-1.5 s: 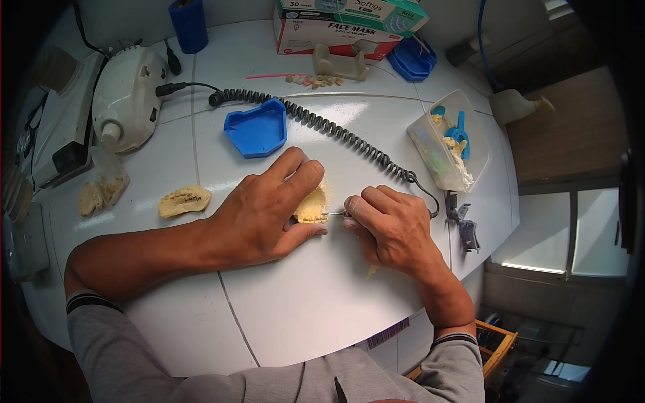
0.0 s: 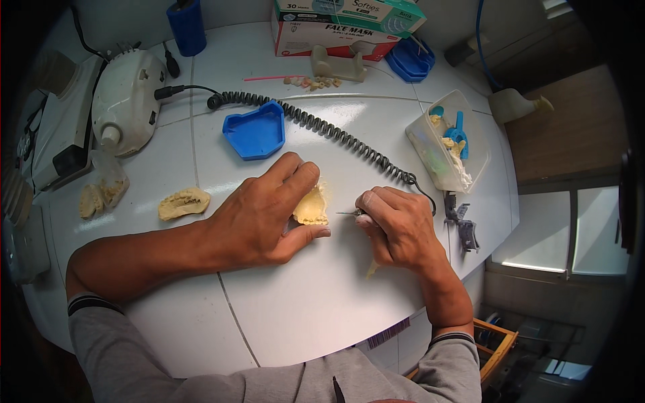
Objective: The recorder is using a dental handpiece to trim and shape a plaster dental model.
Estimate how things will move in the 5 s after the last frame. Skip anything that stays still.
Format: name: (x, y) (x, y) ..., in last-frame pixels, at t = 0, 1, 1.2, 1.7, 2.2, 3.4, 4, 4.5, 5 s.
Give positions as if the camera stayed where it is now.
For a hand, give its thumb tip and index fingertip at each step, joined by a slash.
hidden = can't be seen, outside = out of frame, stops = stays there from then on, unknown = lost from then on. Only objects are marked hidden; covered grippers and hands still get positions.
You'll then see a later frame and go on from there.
left hand: (318, 235)/(308, 187) (322, 242)/(318, 185) stops

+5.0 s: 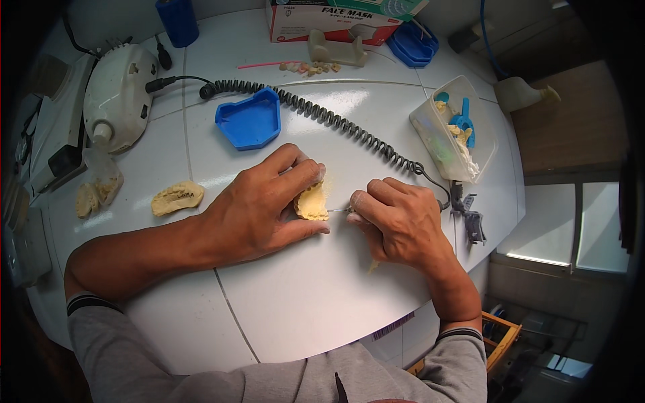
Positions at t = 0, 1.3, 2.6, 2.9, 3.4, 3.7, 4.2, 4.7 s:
yellow plaster dental model: (311, 203) (311, 201) (311, 202) (312, 201) (318, 195) (319, 183) (325, 172) (324, 180)
dental handpiece with coiled cord: (351, 210) (350, 208) (348, 208) (348, 209) (371, 171) (381, 150) (386, 134) (379, 135)
left hand: (321, 236)/(320, 174) (321, 235)/(320, 174) (316, 235)/(318, 175) (316, 235)/(318, 175) (319, 225)/(333, 176) (322, 213)/(333, 164) (320, 195)/(346, 157) (297, 190)/(360, 171)
right hand: (349, 217)/(362, 208) (348, 216)/(360, 207) (347, 217)/(357, 206) (348, 217)/(359, 206) (366, 174)/(380, 173) (375, 153)/(386, 151) (373, 138)/(388, 135) (368, 139)/(383, 134)

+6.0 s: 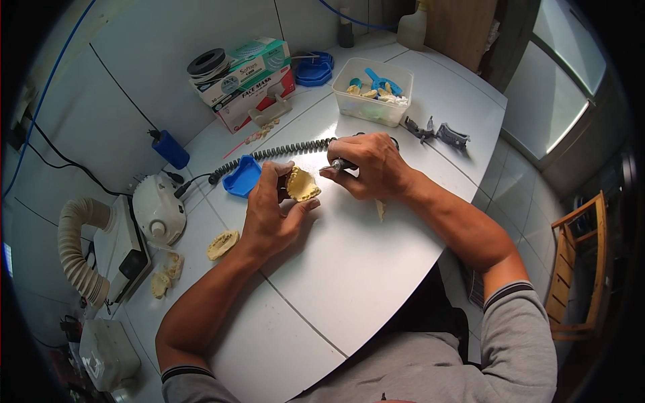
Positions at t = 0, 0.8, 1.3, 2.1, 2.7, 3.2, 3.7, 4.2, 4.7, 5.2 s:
dental handpiece with coiled cord: (343, 164) (342, 172) (342, 171) (332, 180) (325, 142) (325, 142) (323, 149) (332, 169) (332, 181) (334, 177)
left hand: (311, 201)/(292, 171) (307, 204)/(303, 165) (315, 204)/(303, 162) (320, 198)/(299, 169) (321, 200)/(308, 176) (319, 202)/(304, 183) stops
right hand: (326, 172)/(338, 164) (327, 189)/(343, 170) (327, 189)/(343, 169) (321, 201)/(339, 177) (316, 135)/(330, 146) (322, 144)/(338, 146) (320, 151)/(336, 151) (327, 181)/(338, 168) (326, 202)/(332, 179) (324, 204)/(331, 175)

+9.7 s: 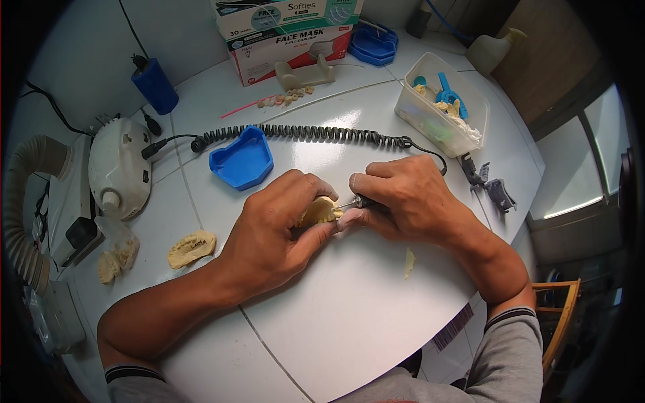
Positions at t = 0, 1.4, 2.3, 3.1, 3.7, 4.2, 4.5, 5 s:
left hand: (332, 227)/(329, 202) (329, 226)/(325, 200) (329, 226)/(319, 188) (332, 225)/(323, 157) (328, 226)/(317, 178) (329, 224)/(317, 182) (330, 224)/(319, 154) (331, 224)/(325, 175)

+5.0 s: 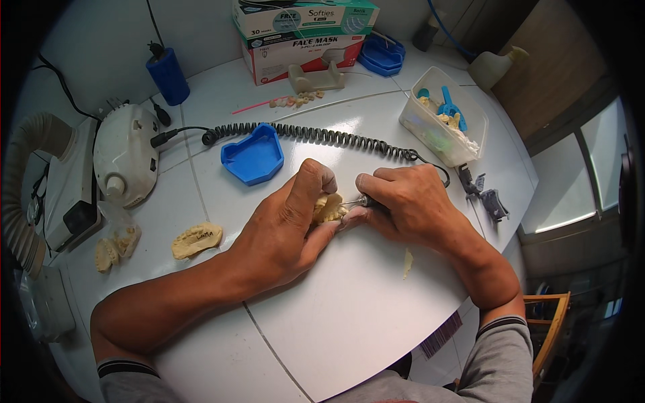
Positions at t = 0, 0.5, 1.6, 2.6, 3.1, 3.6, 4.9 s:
yellow plaster dental model: (330, 209) (328, 196) (326, 195) (326, 195) (327, 195) hidden (326, 194)
right hand: (347, 217)/(370, 195) (364, 197)/(373, 189) stops

